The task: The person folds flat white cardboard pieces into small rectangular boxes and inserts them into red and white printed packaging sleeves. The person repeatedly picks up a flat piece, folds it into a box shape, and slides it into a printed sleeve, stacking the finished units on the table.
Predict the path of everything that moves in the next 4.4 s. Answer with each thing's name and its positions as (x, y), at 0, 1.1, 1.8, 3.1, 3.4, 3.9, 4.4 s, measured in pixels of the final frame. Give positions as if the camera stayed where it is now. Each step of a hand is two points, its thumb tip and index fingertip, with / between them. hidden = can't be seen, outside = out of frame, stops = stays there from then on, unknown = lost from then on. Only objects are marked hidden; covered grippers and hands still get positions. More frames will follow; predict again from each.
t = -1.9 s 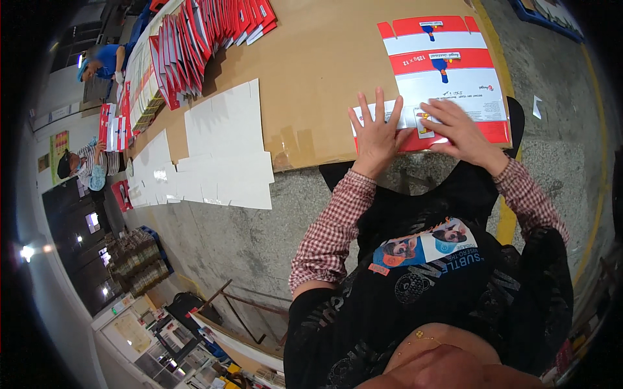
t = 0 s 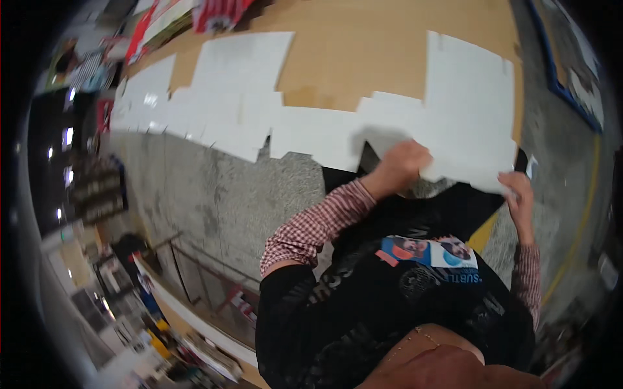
red and white printed carton: (438, 126) (452, 134) (433, 106) (435, 114) (445, 113) (455, 108) (451, 106)
left hand: (424, 167)/(429, 160) (415, 184)/(441, 153) (361, 153)/(368, 142) (324, 151)/(303, 145) (390, 151)/(375, 121) (408, 158)/(400, 109) (403, 137)/(408, 113)
right hand: (504, 191)/(504, 177) (490, 170)/(489, 152) (454, 146)/(449, 114) (394, 169)/(384, 143) (401, 179)/(388, 150) (427, 164)/(421, 127) (474, 149)/(485, 131)

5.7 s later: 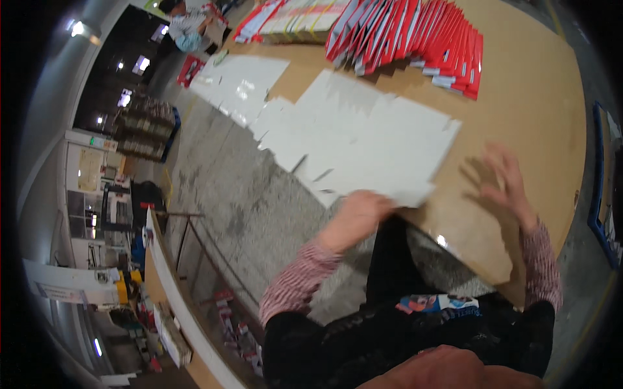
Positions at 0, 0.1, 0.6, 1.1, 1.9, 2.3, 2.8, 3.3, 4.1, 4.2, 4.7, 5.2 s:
red and white printed carton: (370, 146) (435, 196) (500, 250) (510, 257) (513, 235) (505, 229) (505, 233) (509, 244) (519, 239) (519, 240) (538, 238) (518, 110)
left hand: (380, 215)/(391, 204) (447, 259)/(458, 246) (472, 265)/(479, 249) (449, 242)/(457, 231) (460, 282)/(484, 260) (458, 228)/(453, 216) (414, 242)/(436, 228) (406, 218)/(398, 210) (461, 258)/(476, 223) (464, 253)/(479, 224) (481, 252)/(496, 235) (348, 202)/(335, 183)
right hand: (483, 183)/(485, 151) (478, 256)/(480, 231) (525, 286)/(535, 276) (495, 285)/(507, 264) (513, 273)/(527, 249) (496, 263)/(510, 238) (453, 254)/(455, 231) (453, 274)/(457, 248) (469, 268)/(478, 242) (470, 266)/(478, 243) (518, 266)/(522, 256) (544, 132)/(545, 120)

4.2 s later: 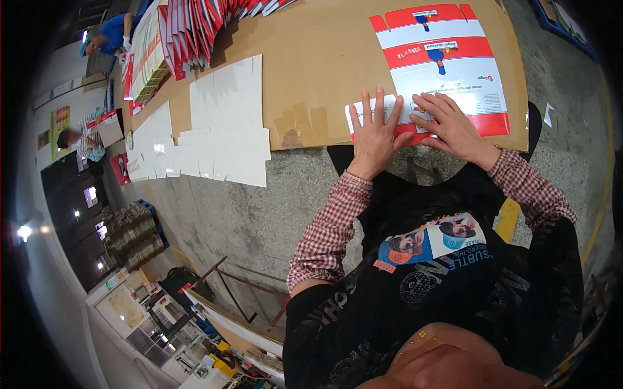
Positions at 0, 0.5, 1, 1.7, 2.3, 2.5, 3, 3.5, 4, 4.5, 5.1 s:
red and white printed carton: (438, 83) (464, 64) outside outside hidden hidden hidden hidden hidden hidden hidden
red and white printed carton: hidden (225, 131) (225, 131) (360, 103) (420, 99) (435, 99) (445, 107) (473, 94) (439, 99) (409, 78) (426, 88)
left hand: (411, 134)/(400, 98) (428, 120)/(429, 94) (281, 172)/(258, 167) (427, 165)/(426, 154) (431, 147)/(433, 125) (399, 140)/(377, 113) (436, 149)/(415, 101) (469, 169)/(472, 112) (379, 130)/(376, 127) (342, 136)/(336, 122) (325, 141)/(315, 142)
right hand: (426, 142)/(412, 116) (480, 106)/(479, 93) outside (451, 138)/(443, 130) (458, 143)/(454, 110) (460, 150)/(453, 123) (475, 143)/(466, 128) (558, 134)/(556, 112) (463, 103)/(464, 64) (395, 127)/(380, 94) (403, 156)/(385, 134)

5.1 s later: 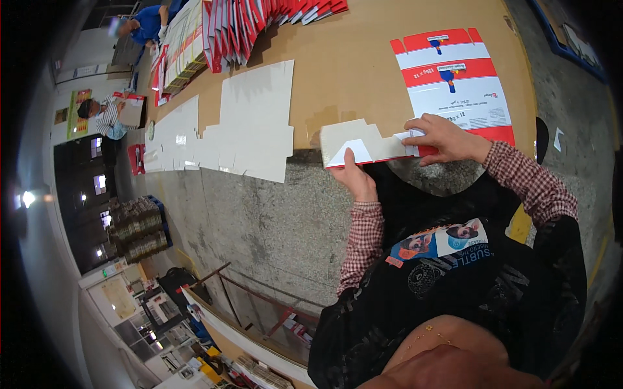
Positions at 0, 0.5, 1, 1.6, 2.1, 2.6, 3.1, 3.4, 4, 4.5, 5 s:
red and white printed carton: (448, 102) (453, 92) (458, 88) (419, 83) outside outside hidden hidden hidden hidden hidden
red and white printed carton: hidden hidden hidden hidden hidden (314, 124) (351, 123) (471, 111) (485, 111) (521, 126) (522, 119)
stack of flat white carton blanks: (248, 128) (248, 128) (248, 128) (248, 128) (259, 130) (304, 138) (319, 122) stops
left hand: (352, 148)/(342, 149) (423, 154)/(401, 105) (415, 133)/(414, 106) (315, 161)/(289, 164) (255, 173)/(259, 169) (330, 168)/(323, 164) (354, 195)/(304, 183) (457, 159)/(468, 142) (434, 145)/(434, 125) (496, 192)/(512, 150) (436, 142)/(430, 137)
right hand: (424, 166)/(408, 144) (443, 144)/(428, 116) (456, 143)/(449, 118) (487, 81)/(475, 58) outside (400, 180)/(361, 165) (451, 135)/(441, 128) (538, 157)/(538, 149) (496, 159)/(491, 126) (567, 164)/(568, 149) (517, 138)/(527, 104)

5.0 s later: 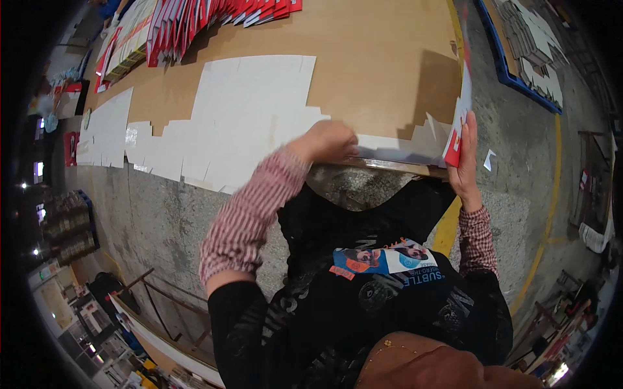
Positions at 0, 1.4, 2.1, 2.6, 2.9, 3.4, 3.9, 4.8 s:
red and white printed carton: (443, 136) (425, 124) (431, 122) (432, 120) (432, 122) (433, 81) outside hidden
red and white printed carton: hidden hidden hidden hidden hidden (233, 127) (239, 125) (384, 123)
left hand: (347, 155)/(342, 149) (317, 162)/(277, 144) (384, 169)/(367, 136) (388, 171)/(381, 120) (392, 159)/(392, 121) (391, 132)/(386, 102) (292, 198)/(268, 168) (374, 190)/(383, 156)
right hand: (436, 154)/(449, 120) (383, 176)/(373, 151) (391, 185)/(382, 160) (407, 173)/(404, 139) (403, 176)/(402, 143) (413, 130)/(426, 118) outside (458, 170)/(454, 156)

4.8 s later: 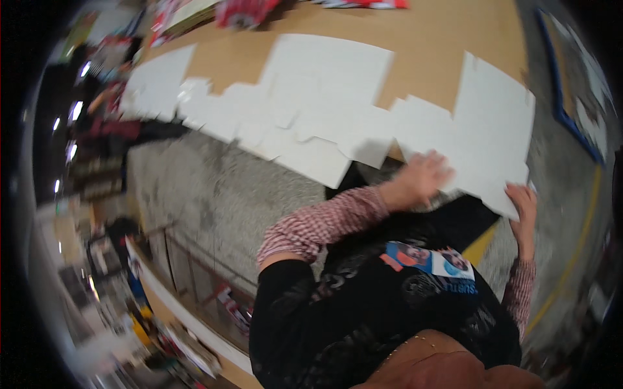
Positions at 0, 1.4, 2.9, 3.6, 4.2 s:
red and white printed carton: (462, 141) (499, 183) (504, 166) (512, 164) (509, 163)
left hand: (432, 201)/(450, 172) (459, 234)/(490, 198) (393, 158)/(373, 152) (456, 196)/(467, 144) (459, 169)/(472, 148)
right hand: (509, 204)/(510, 190) (505, 185)/(532, 168) (452, 213)/(452, 178) (473, 204)/(483, 171) (530, 218)/(537, 210)

